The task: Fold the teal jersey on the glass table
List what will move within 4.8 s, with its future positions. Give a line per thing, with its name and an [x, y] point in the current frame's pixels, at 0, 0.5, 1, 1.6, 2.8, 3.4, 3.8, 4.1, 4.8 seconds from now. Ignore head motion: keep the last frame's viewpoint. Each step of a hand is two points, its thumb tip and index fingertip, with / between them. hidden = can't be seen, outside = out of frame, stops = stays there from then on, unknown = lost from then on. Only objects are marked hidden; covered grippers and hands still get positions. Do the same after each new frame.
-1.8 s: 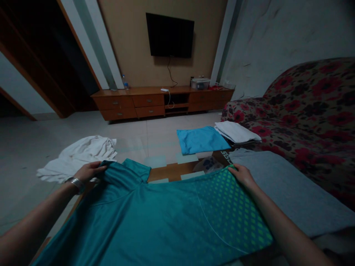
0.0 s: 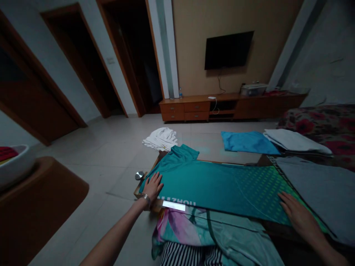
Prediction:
teal jersey: [214, 188] [220, 190] [218, 195] [209, 196] hidden [197, 189] [195, 188] [198, 190] [194, 186]
left hand: [162, 184]/[163, 175] [152, 178]/[149, 178] [142, 185]/[139, 183] [170, 186]/[171, 176] [169, 185]/[169, 175] [169, 185]/[169, 175] [169, 185]/[169, 174] [167, 184]/[169, 174] [150, 169]/[150, 170]
right hand: [282, 205]/[279, 196] [266, 226]/[263, 219] [264, 225]/[266, 232] [192, 165]/[192, 166] unknown

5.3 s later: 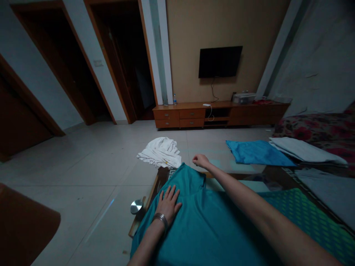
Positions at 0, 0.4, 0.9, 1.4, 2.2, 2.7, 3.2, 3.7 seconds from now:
teal jersey: [227, 229] [239, 240] [244, 243] [238, 233] [225, 227] [238, 236] [255, 235] [255, 236]
right hand: [194, 163]/[194, 164] [203, 175]/[202, 171] [200, 182]/[200, 182] [196, 172]/[197, 170] [185, 159]/[185, 157] [189, 164]/[186, 161] [194, 233]/[191, 235] [218, 198]/[213, 196]

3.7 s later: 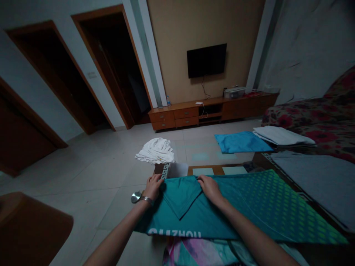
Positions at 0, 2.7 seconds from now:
left hand: [159, 186]/[166, 183] [162, 197]/[164, 185]
right hand: [198, 182]/[195, 181] [281, 191]/[272, 182]

